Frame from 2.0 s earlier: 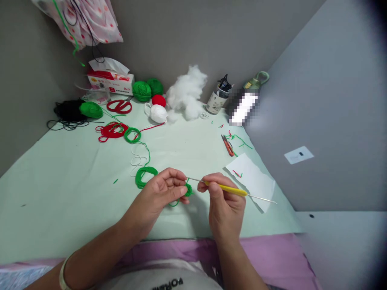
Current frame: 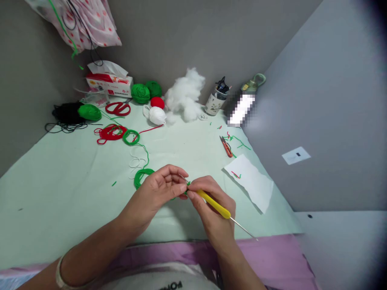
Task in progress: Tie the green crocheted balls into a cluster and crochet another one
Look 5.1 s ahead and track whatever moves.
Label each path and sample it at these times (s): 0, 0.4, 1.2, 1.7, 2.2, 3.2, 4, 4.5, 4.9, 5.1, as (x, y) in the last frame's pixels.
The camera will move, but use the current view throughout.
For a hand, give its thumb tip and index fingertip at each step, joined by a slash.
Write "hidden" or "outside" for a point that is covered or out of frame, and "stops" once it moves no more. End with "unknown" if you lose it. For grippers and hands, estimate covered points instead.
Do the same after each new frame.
yellow-handled crochet hook: (215, 205) (243, 186) (232, 211) (209, 217) (192, 222) (168, 195) (164, 199) (165, 199) (162, 198) (164, 203)
small green crocheted piece: (187, 187) (220, 179) (200, 187) (195, 181) (191, 177) (184, 172) (182, 173) (183, 175) (180, 171) (183, 172)
red thread snips: (226, 147) (226, 147) (226, 147) (226, 147) (226, 147) (227, 143) (204, 175) (201, 174) (206, 163) (205, 163)
larger green yarn coil: (144, 178) (137, 157) (108, 145) stops
left hand: (189, 182)/(187, 177) (142, 147)/(143, 151) (186, 150)/(186, 183) (196, 179)/(196, 164) (192, 175)/(190, 170) (183, 168)/(181, 166) (182, 169)/(181, 166) (183, 170)/(182, 167) (181, 169)/(178, 165) (184, 171)/(181, 165)
right hand: (189, 192)/(187, 192) (222, 175)/(225, 176) (204, 189)/(204, 193) (199, 192)/(192, 190) (188, 193)/(181, 192) (233, 142)/(222, 147) (198, 177)/(195, 176) (198, 175)/(197, 181) (205, 169)/(204, 158) (188, 195)/(175, 194)

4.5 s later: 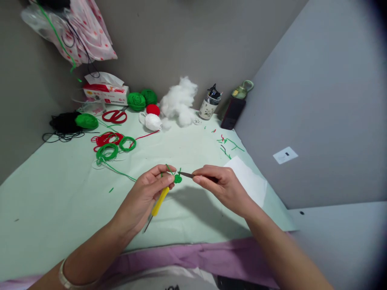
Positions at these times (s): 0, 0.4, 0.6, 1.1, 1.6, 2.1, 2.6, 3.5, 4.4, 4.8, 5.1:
yellow-handled crochet hook: (160, 201) (158, 201) (160, 205) (201, 205) (207, 187) (208, 197) (204, 188) (209, 208) (217, 201) (217, 191) (218, 181)
small green crocheted piece: (178, 178) (175, 175) (178, 175) (180, 185) (182, 186) (185, 187) (181, 182) (183, 183) (185, 186) (186, 188) (187, 189)
red thread snips: (195, 176) (200, 166) stops
left hand: (178, 173)/(177, 170) (175, 172)/(172, 168) (178, 174)/(175, 169) (182, 174)/(185, 171) (185, 182)/(186, 172) (190, 187)/(186, 169) (183, 181)/(184, 172) (182, 180)/(185, 172) (184, 182)/(186, 168) (187, 184)/(184, 166) (187, 184)/(185, 167)
right hand: (192, 178)/(191, 183) (199, 171)/(197, 161) (183, 197)/(171, 197) (186, 190)/(176, 183) (195, 183)/(190, 181) (189, 187)/(187, 187) (184, 180)/(187, 179) (191, 193)/(183, 185) (196, 189)/(189, 184) (196, 186)/(191, 184) (208, 178)/(199, 182)

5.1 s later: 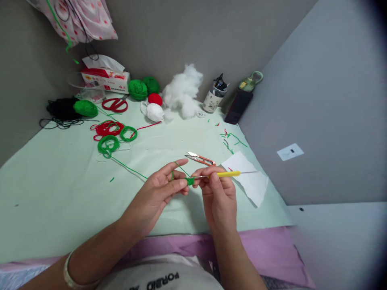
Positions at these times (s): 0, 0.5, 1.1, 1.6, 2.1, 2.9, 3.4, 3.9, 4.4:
yellow-handled crochet hook: (224, 175) (236, 192) (215, 225) (217, 212) (213, 212) (206, 211) (224, 178) (236, 196) (204, 224)
left hand: (190, 177)/(188, 160) (190, 177)/(186, 158) (191, 179)/(186, 157) (188, 176)/(180, 154) (191, 176)/(187, 161) (193, 177)/(193, 164) (196, 179)/(196, 167) (189, 179)/(191, 165) (197, 183)/(193, 164)
right hand: (212, 172)/(203, 175) (208, 185)/(198, 184) (194, 193)/(186, 186) (193, 192)/(186, 187) (194, 193)/(188, 182) (194, 189)/(187, 177) (209, 175)/(202, 174) (210, 188)/(200, 183) (196, 195)/(186, 186)

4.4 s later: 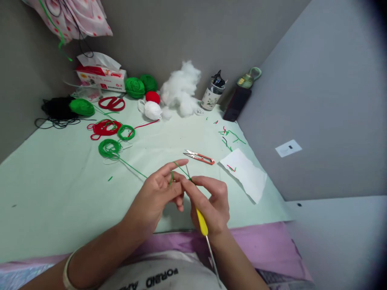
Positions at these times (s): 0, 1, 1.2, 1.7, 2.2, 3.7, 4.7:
yellow-handled crochet hook: (201, 221) (224, 180) (224, 173) (207, 216) (225, 191) (233, 204) (230, 179)
larger green yarn coil: (109, 148) (114, 153) (114, 153) (114, 153) (119, 157) (123, 160) (128, 163)
left hand: (194, 180)/(190, 161) (193, 177)/(192, 162) (190, 176)/(192, 165) (191, 181)/(188, 161) (194, 179)/(191, 160) (188, 178)/(188, 162) (187, 175)/(189, 165)
right hand: (193, 192)/(183, 184) (203, 174)/(196, 172) (213, 170)/(202, 173) (191, 192)/(182, 183) (200, 182)/(191, 176) (205, 192)/(194, 185) (212, 176)/(202, 176)

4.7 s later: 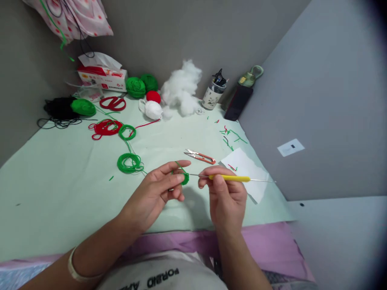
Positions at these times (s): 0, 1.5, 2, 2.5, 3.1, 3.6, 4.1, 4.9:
yellow-handled crochet hook: (231, 178) (222, 189) (223, 184) (226, 176) (217, 219) (225, 186) (222, 183) (200, 215)
larger green yarn coil: (129, 163) (137, 169) (137, 170) (137, 170) (137, 170) (142, 172) stops
left hand: (188, 175)/(190, 164) (194, 178)/(192, 161) (193, 177)/(194, 165) (189, 175)/(192, 168) (191, 180)/(188, 159) (195, 177)/(195, 163) (192, 175)/(192, 163) (190, 178)/(188, 162)
right hand: (213, 176)/(203, 175) (198, 182)/(190, 176) (203, 177)/(195, 174) (212, 174)/(203, 173) (194, 193)/(184, 184) (202, 179)/(193, 175) (205, 176)/(196, 174) (190, 192)/(179, 184)

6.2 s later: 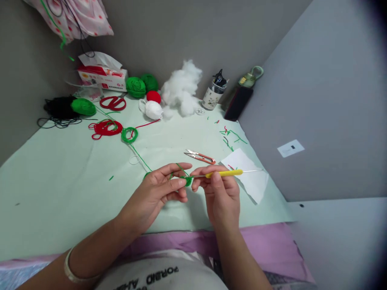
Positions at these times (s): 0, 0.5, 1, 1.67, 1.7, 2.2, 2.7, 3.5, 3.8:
yellow-handled crochet hook: (225, 173) (221, 217) (233, 184) (228, 175) (226, 174) (214, 176) (211, 182) (219, 187) (220, 186)
small green crocheted piece: (189, 181) (184, 181) (182, 179) (181, 180) (183, 183) (172, 184) (162, 186) (167, 185) (167, 186)
left hand: (189, 177)/(191, 166) (188, 180)/(186, 161) (185, 176)/(188, 164) (184, 176)/(189, 168) (185, 177)/(189, 168) (176, 183)/(174, 174) (168, 181)/(162, 178) (171, 179)/(167, 180) (170, 178)/(169, 180)
right hand: (213, 170)/(203, 173) (198, 195)/(186, 189) (215, 180)/(205, 178) (212, 174)/(202, 174) (213, 173)/(202, 174) (199, 171)/(188, 175) (192, 177)/(182, 175) (196, 182)/(185, 180) (199, 180)/(188, 179)

